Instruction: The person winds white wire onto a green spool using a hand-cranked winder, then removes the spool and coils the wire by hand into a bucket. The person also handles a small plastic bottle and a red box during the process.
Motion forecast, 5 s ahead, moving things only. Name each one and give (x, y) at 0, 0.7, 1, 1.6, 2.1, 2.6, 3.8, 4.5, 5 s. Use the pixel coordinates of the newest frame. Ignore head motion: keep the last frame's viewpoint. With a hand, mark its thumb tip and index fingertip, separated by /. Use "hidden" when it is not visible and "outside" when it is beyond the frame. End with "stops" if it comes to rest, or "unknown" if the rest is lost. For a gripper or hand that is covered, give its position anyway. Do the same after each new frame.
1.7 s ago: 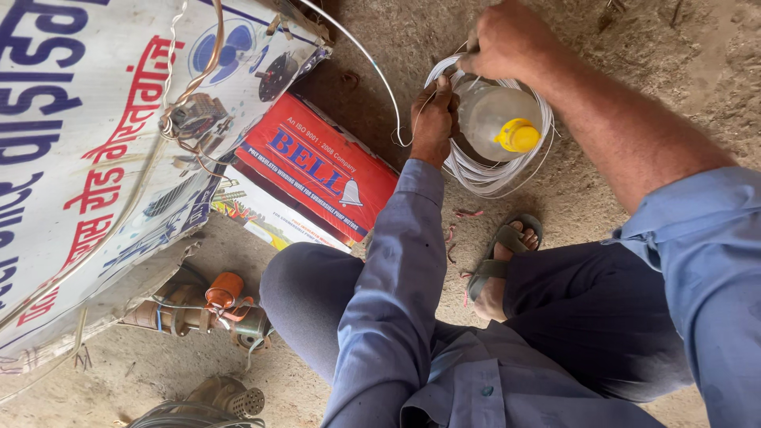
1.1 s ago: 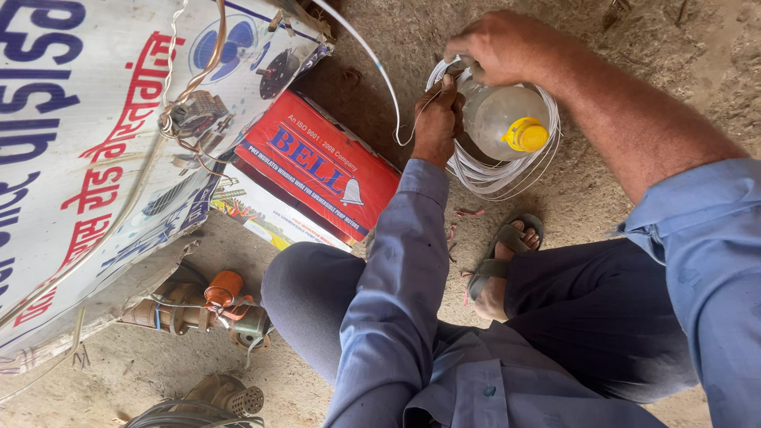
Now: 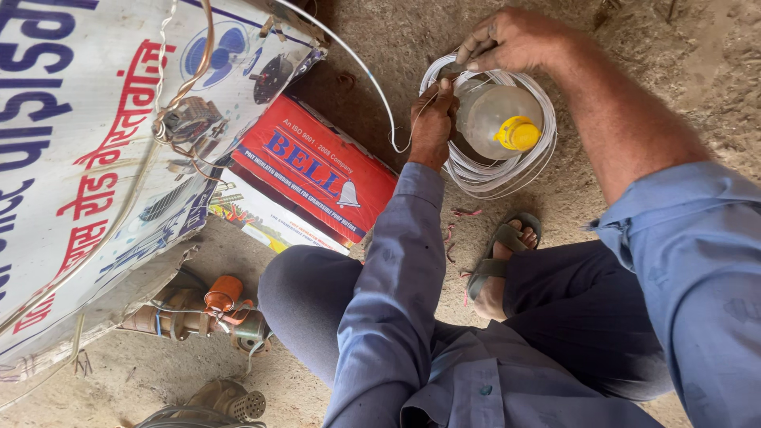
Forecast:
large coil of white wire: (489, 125) (487, 124) (488, 125) (492, 125) (485, 122) (479, 123) (489, 118) (484, 125) (465, 126)
left hand: (446, 79)/(459, 80) (451, 77)/(462, 76) (448, 79)/(460, 78) (427, 80)/(438, 84) (413, 87)/(423, 81) (407, 97)/(417, 94) (412, 82)/(422, 74) (432, 79)/(437, 75) (411, 85)/(407, 76)
right hand: (472, 68)/(463, 56) (464, 72)/(467, 64) (455, 52)/(455, 45) (498, 19)/(503, 18) (511, 78)/(488, 71) outside (509, 65)/(512, 75) (520, 67)/(518, 74) (500, 90)/(500, 78)

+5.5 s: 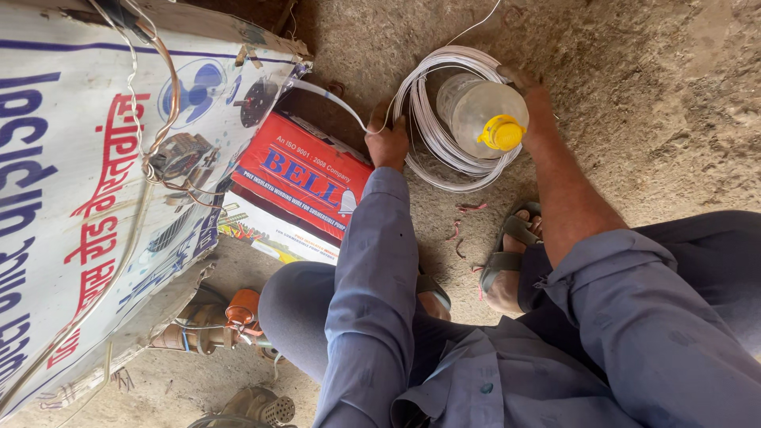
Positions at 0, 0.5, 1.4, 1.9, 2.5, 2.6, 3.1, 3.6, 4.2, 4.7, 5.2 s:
large coil of white wire: (459, 118) (461, 119) (445, 135) (445, 135) (445, 135) (445, 135) (445, 135) (445, 135) (445, 135) (445, 135) hidden
left hand: (404, 115)/(387, 95) (404, 85)/(410, 83) (461, 320)/(433, 291) outside unknown
right hand: (499, 92)/(497, 70) (495, 100)/(507, 78) outside unknown

